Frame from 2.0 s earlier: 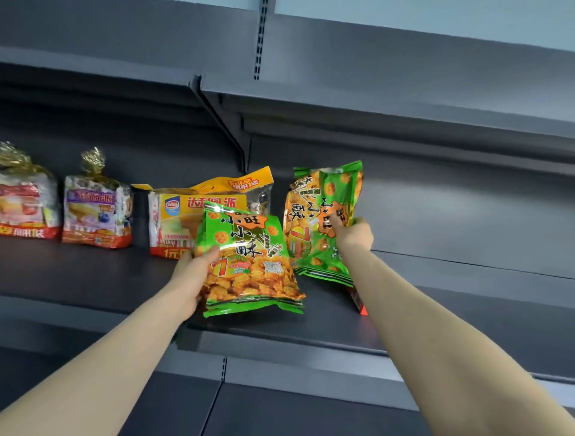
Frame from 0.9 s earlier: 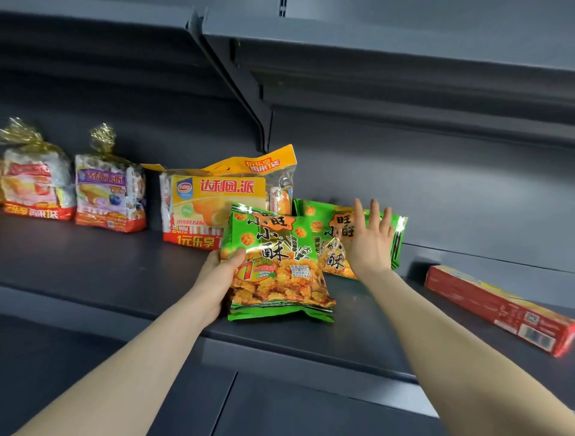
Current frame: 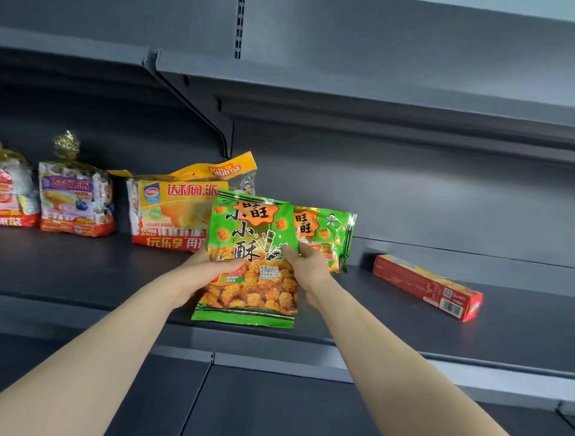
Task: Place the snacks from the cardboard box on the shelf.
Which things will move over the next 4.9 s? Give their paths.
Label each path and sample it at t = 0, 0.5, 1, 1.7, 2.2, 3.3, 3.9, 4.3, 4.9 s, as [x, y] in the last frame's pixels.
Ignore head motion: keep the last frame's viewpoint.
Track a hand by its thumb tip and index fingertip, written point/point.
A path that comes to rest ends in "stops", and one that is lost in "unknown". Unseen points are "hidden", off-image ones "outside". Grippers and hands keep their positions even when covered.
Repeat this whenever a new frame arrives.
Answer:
green rice cracker bag: [252, 261] [278, 243] [258, 212] [291, 251] [294, 244] [261, 262] hidden hidden hidden
left hand: [254, 259]/[235, 237] [295, 270]/[274, 221] [235, 217]/[229, 218] [270, 266]/[237, 235] [260, 264]/[249, 236] [226, 324]/[228, 296] outside outside outside
right hand: [284, 243]/[300, 242] [308, 223]/[313, 223] [314, 210]/[327, 201] [331, 269]/[335, 264] [340, 266]/[345, 250] [324, 330]/[313, 295] outside outside outside

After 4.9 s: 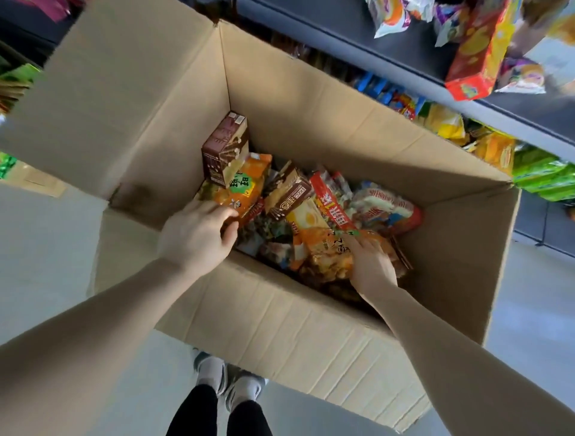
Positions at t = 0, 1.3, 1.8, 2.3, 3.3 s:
orange rice cracker bag: [340, 252] [215, 83] outside [256, 174] [298, 229]
left hand: [233, 226]/[230, 218] [210, 122]/[180, 43] [156, 61]/outside [262, 178]/[231, 142] [294, 214]/[291, 229]
right hand: [359, 268]/[345, 231] [278, 134]/[280, 130] [246, 160]/[258, 138] [321, 115]/[327, 87] [293, 170]/[283, 153]

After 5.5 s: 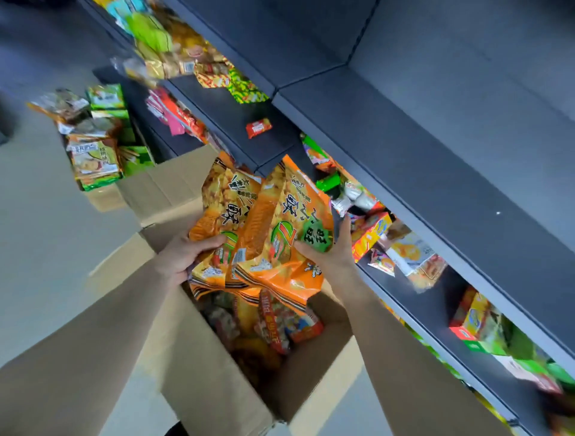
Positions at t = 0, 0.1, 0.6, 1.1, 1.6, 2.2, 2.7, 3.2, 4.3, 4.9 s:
orange rice cracker bag: [225, 225] [235, 220] [369, 217] hidden hidden outside outside outside outside outside
orange rice cracker bag: [286, 232] [303, 226] [487, 252] hidden outside outside outside stops
left hand: [235, 245]/[227, 228] [241, 242]/[232, 214] [343, 200]/[281, 111] unknown
right hand: [294, 241]/[341, 217] [311, 243]/[361, 220] [519, 290]/[515, 224] unknown

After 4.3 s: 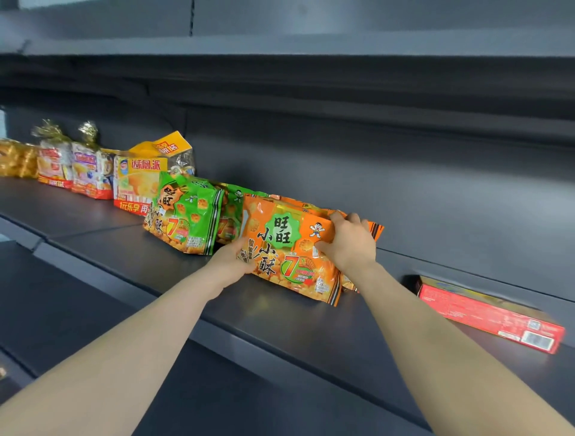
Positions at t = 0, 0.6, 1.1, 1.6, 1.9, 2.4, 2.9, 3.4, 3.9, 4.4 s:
orange rice cracker bag: [292, 249] [273, 255] [180, 311] hidden hidden hidden hidden hidden hidden hidden
left hand: [256, 266]/[245, 234] [223, 270]/[229, 250] outside outside outside outside outside outside outside outside
right hand: [316, 244]/[329, 217] [307, 250]/[313, 224] outside outside outside outside outside outside outside outside

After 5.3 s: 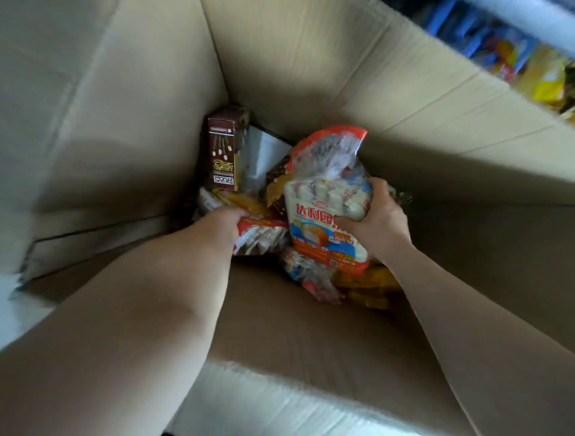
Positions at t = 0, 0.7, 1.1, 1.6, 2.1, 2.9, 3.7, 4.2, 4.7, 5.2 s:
white and blue pie bag with red top: [327, 216] outside hidden hidden hidden hidden hidden hidden hidden hidden
yellow pie bag with gold top: [247, 225] [169, 131] hidden hidden hidden hidden hidden hidden hidden hidden

